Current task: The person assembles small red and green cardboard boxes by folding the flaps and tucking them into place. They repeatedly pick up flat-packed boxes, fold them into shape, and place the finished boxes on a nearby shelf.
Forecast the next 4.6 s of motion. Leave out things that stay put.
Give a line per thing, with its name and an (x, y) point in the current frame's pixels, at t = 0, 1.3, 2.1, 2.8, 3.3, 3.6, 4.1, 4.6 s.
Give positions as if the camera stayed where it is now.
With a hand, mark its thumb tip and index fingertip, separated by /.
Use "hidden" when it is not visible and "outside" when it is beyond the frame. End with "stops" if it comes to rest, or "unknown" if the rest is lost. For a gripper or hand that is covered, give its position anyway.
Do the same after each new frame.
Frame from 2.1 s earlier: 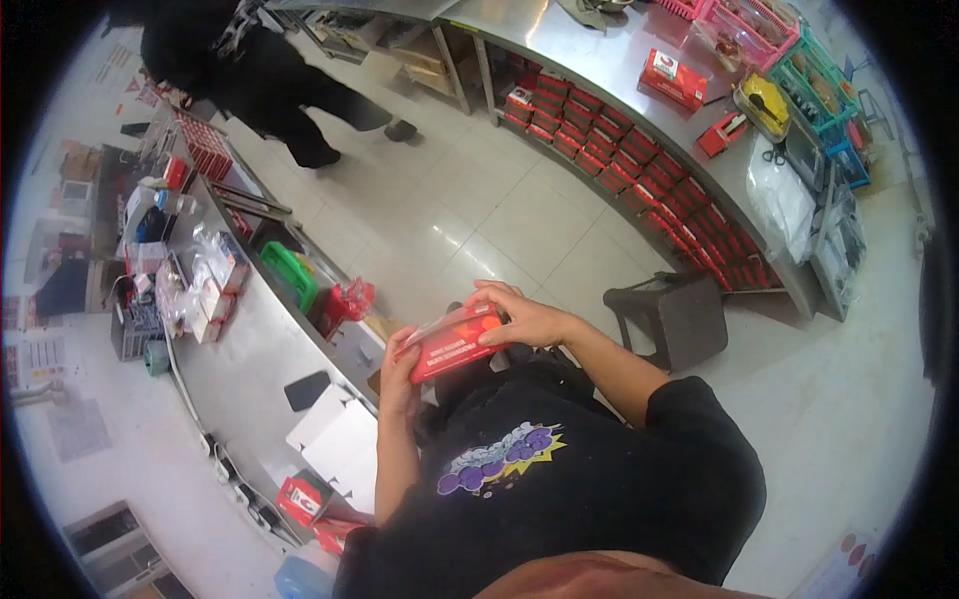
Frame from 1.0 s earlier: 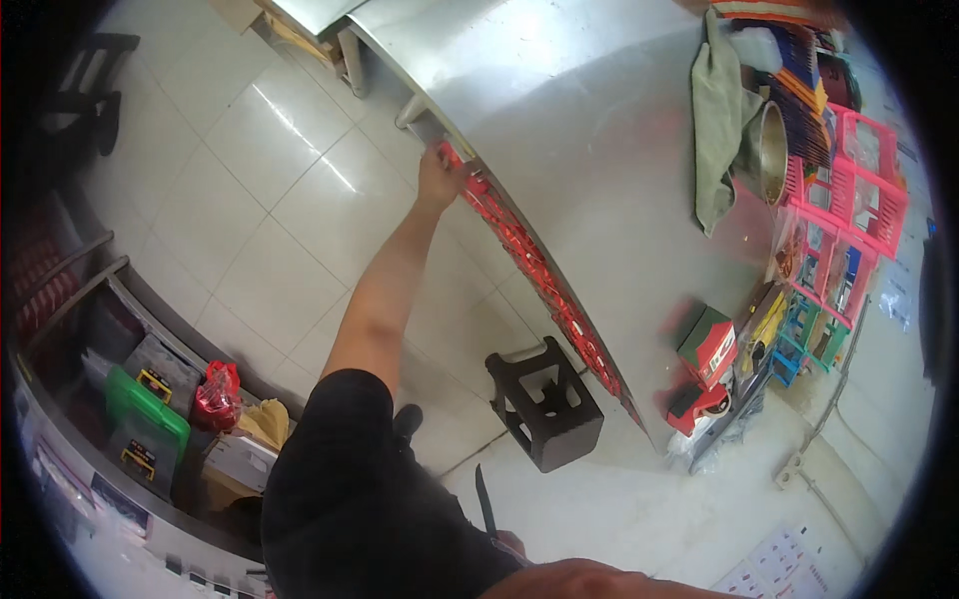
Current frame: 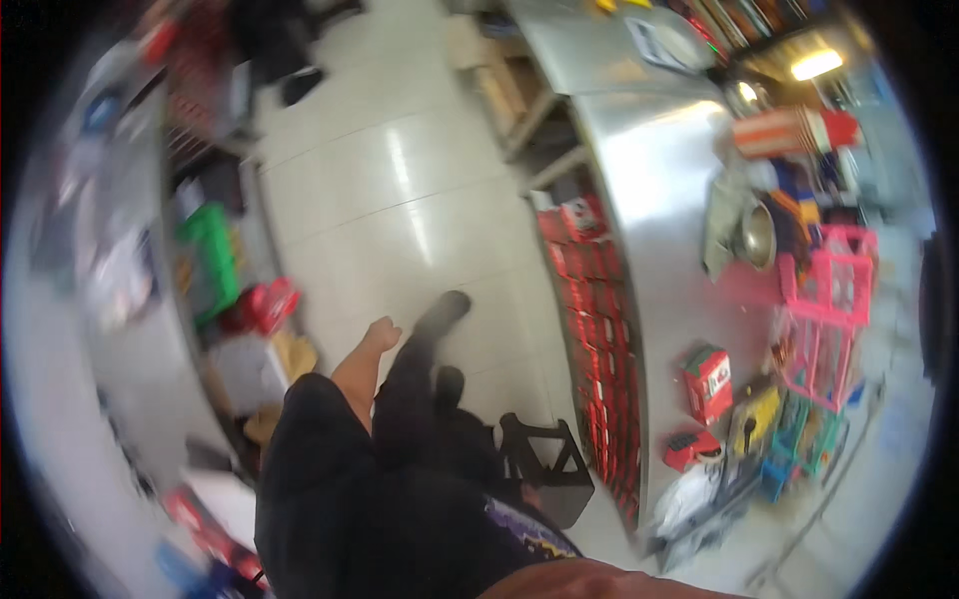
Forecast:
red and green cardboard box: hidden (271, 535) (222, 525) (453, 263) (578, 208) (598, 210) (611, 215) (615, 214)
red and green cardboard box: (186, 509) (184, 487) (280, 479) (507, 300) (567, 243) (578, 234) hidden hidden
left hand: (404, 328)/(395, 323) (270, 531)/(276, 540) (225, 546)/(219, 530) (435, 263)/(440, 253) (566, 203)/(570, 181) (601, 195)/(605, 188) (601, 182)/(608, 181) (599, 199)/(599, 197)
right hand: (516, 485)/(515, 482) (190, 454)/(186, 437) (340, 431)/(338, 411) (506, 326)/(511, 321) (577, 236)/(579, 236) (583, 255)/(577, 251) (478, 386)/(473, 389) (462, 419)/(454, 427)

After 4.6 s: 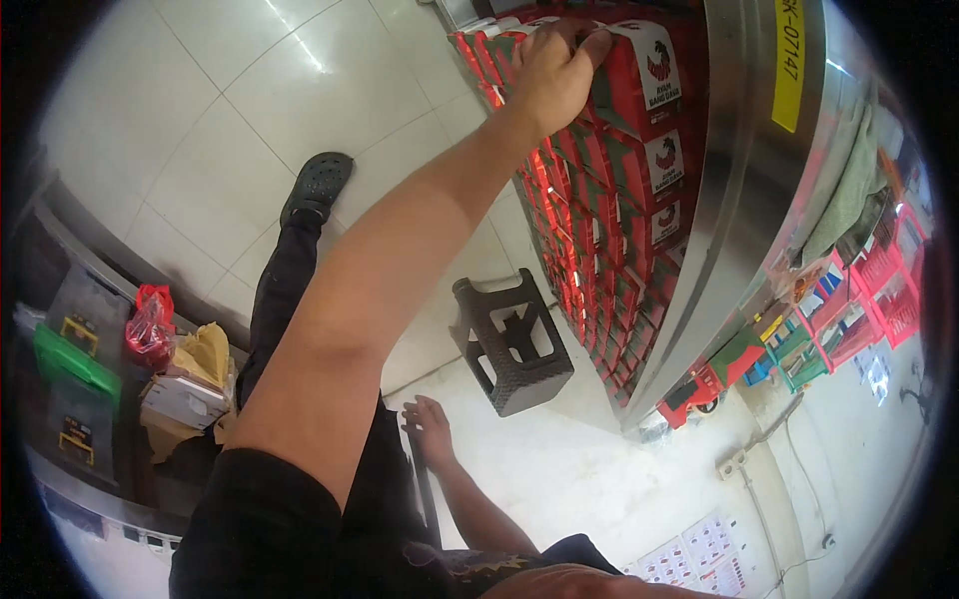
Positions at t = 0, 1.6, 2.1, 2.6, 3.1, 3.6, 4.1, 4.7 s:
foldable red and green box with white inside: (266, 517) (266, 517) (266, 517) (269, 502) (276, 508) (281, 509) (275, 565) (327, 596)
left hand: (608, 41)/(597, 28) (303, 516)/(288, 520) (306, 509)/(287, 506) (295, 508)/(293, 501) (296, 515)/(292, 509) (299, 508)/(296, 502) (309, 549)/(303, 543) outside
right hand: (422, 401)/(415, 398) (396, 297)/(384, 286) (270, 494)/(270, 482) (232, 510)/(216, 508) (243, 513)/(228, 513) (245, 524)/(233, 530) (267, 590)/(260, 588) outside

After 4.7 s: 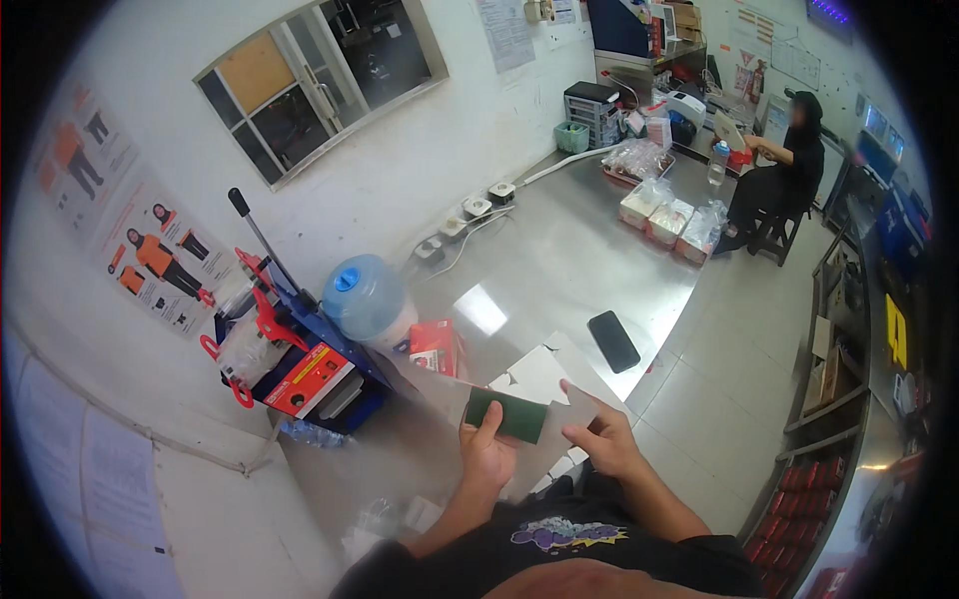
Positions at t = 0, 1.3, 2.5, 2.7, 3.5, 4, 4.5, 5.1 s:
foldable red and green box with white inside: (491, 416) (551, 405) (522, 391) (540, 402) (495, 381) (492, 436) (491, 426) (510, 410)
left hand: (498, 402)/(498, 387) (533, 479)/(542, 458) (495, 423)/(491, 391) (480, 433)/(480, 412) (480, 410)/(479, 391) (460, 408)/(461, 387) (486, 404)/(494, 387) (519, 439)/(525, 420)
right hand: (565, 430)/(565, 387) (560, 433)/(550, 413) (616, 379)/(605, 367) (650, 354)/(622, 360) (519, 455)/(502, 428) (521, 447)/(519, 388) (521, 437)/(517, 410) (533, 430)/(528, 394)

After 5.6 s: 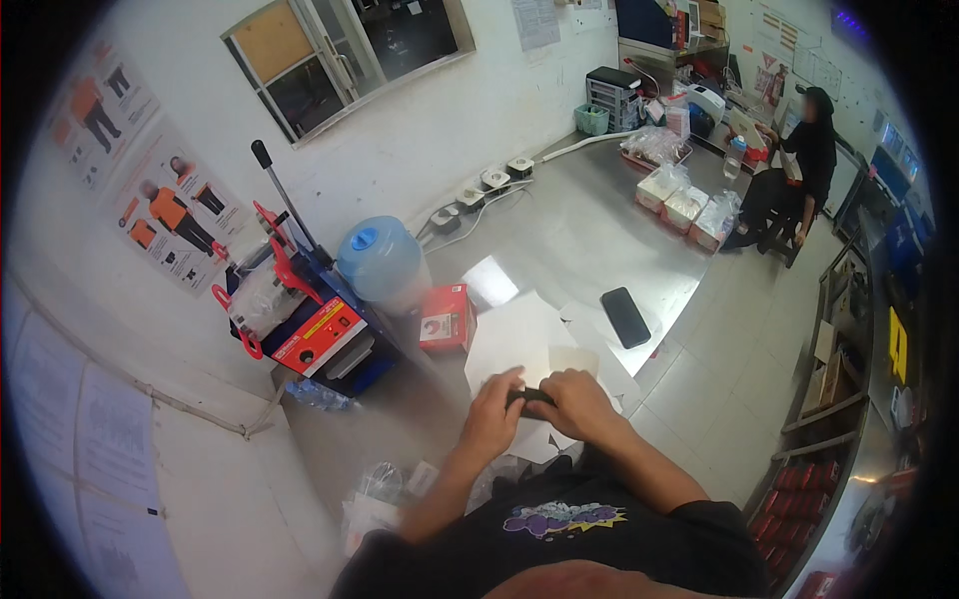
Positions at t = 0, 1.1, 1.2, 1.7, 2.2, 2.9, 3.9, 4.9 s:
foldable red and green box with white inside: (532, 364) (530, 354) (525, 366) (551, 401) (541, 400) (523, 441) (548, 383) (572, 341)
left hand: (515, 403)/(513, 370) (508, 391)/(487, 371) (504, 393)/(488, 374) (505, 410)/(524, 410) (461, 398)/(476, 383) (451, 420)/(482, 415) (439, 372)/(482, 370) (523, 365)/(514, 333)
right hand: (533, 408)/(548, 398) (523, 422)/(520, 382) (550, 396)/(564, 353) (606, 359)/(609, 339) (634, 351)/(599, 350) (576, 406)/(573, 367) (610, 339)/(608, 336) (595, 325)/(591, 319)

